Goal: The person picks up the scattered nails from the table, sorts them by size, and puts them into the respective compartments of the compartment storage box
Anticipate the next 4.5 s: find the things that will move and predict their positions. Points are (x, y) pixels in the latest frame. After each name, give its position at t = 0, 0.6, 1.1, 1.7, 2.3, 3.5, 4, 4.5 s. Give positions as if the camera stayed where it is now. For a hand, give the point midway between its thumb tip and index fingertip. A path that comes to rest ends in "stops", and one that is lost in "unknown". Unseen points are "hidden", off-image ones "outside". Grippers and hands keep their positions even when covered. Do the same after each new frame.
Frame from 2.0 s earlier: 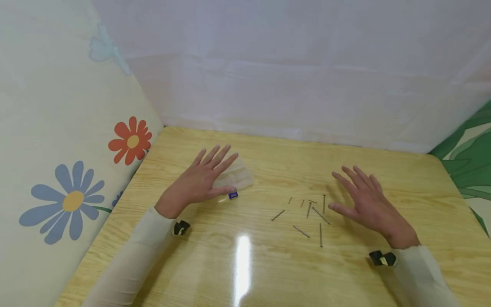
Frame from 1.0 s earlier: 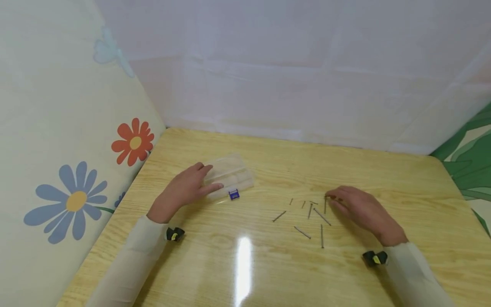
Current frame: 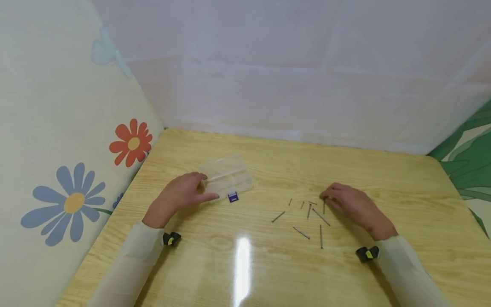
long metal nail: (324, 206) (323, 205) (324, 204) (322, 203) (301, 195) (236, 174) (231, 178) (231, 178)
right hand: (316, 200) (319, 203) (323, 201) (323, 200) (301, 193) (236, 171) (242, 170) (262, 173)

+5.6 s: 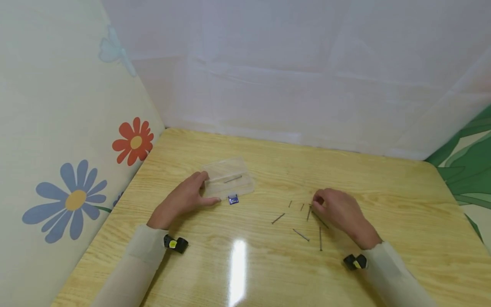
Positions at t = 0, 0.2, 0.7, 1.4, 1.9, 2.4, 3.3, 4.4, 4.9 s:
long metal nail: (320, 219) (320, 219) (320, 218) (322, 219) (317, 216) (291, 205) (250, 184) (240, 178) (240, 178)
right hand: (305, 204) (308, 209) (317, 219) (319, 223) (313, 219) (290, 210) (250, 186) (245, 180) (267, 192)

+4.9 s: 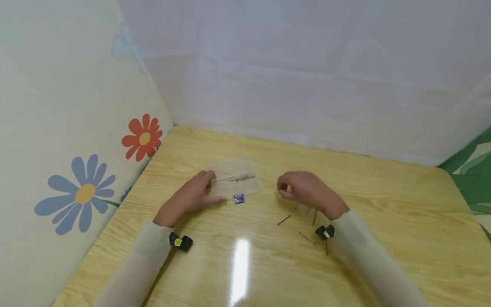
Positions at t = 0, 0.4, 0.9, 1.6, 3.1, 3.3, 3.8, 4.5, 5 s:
long metal nail: (327, 246) (327, 246) (327, 246) (327, 246) (319, 234) (312, 226) (285, 204) (256, 179) (244, 177)
right hand: (273, 193) (290, 205) (305, 214) (317, 236) (325, 238) (316, 229) (288, 206) (256, 181) (243, 177)

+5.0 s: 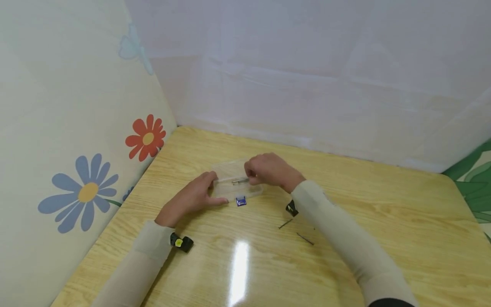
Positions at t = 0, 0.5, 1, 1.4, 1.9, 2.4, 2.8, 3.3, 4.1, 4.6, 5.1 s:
medium metal nail: (305, 239) (305, 239) (305, 239) (305, 239) (305, 239) (305, 239) (307, 239) (308, 238) (308, 238) (309, 250) (309, 250)
right hand: (245, 179) (260, 187) (277, 202) (288, 218) (299, 233) (308, 241) (307, 243) (307, 243) (310, 244) (306, 233) (302, 238)

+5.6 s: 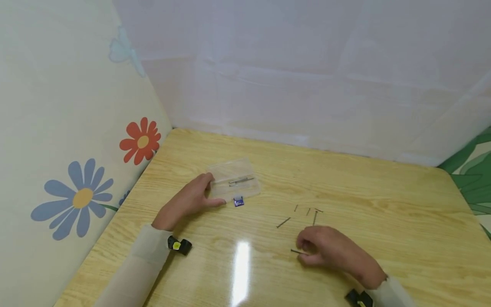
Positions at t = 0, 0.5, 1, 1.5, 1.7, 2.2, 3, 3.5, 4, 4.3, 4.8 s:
medium metal nail: (300, 252) (301, 251) (300, 249) (296, 246) (290, 239) (267, 214) (232, 192) (227, 191) (225, 196) stops
right hand: (291, 253) (298, 253) (299, 253) (296, 247) (290, 241) (266, 216) (230, 194) (225, 193) (225, 192) (237, 195) (261, 209)

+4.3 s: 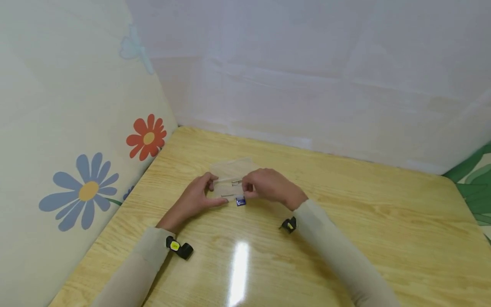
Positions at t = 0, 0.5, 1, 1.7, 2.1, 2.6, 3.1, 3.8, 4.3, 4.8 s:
medium metal nail: (285, 224) (285, 224) (284, 224) (283, 224) (282, 224) (278, 222) (257, 210) (232, 191) stops
right hand: (240, 194) (263, 210) (279, 223) (281, 224) (281, 225) (277, 224) (257, 210) (229, 193) (224, 191) (243, 190)

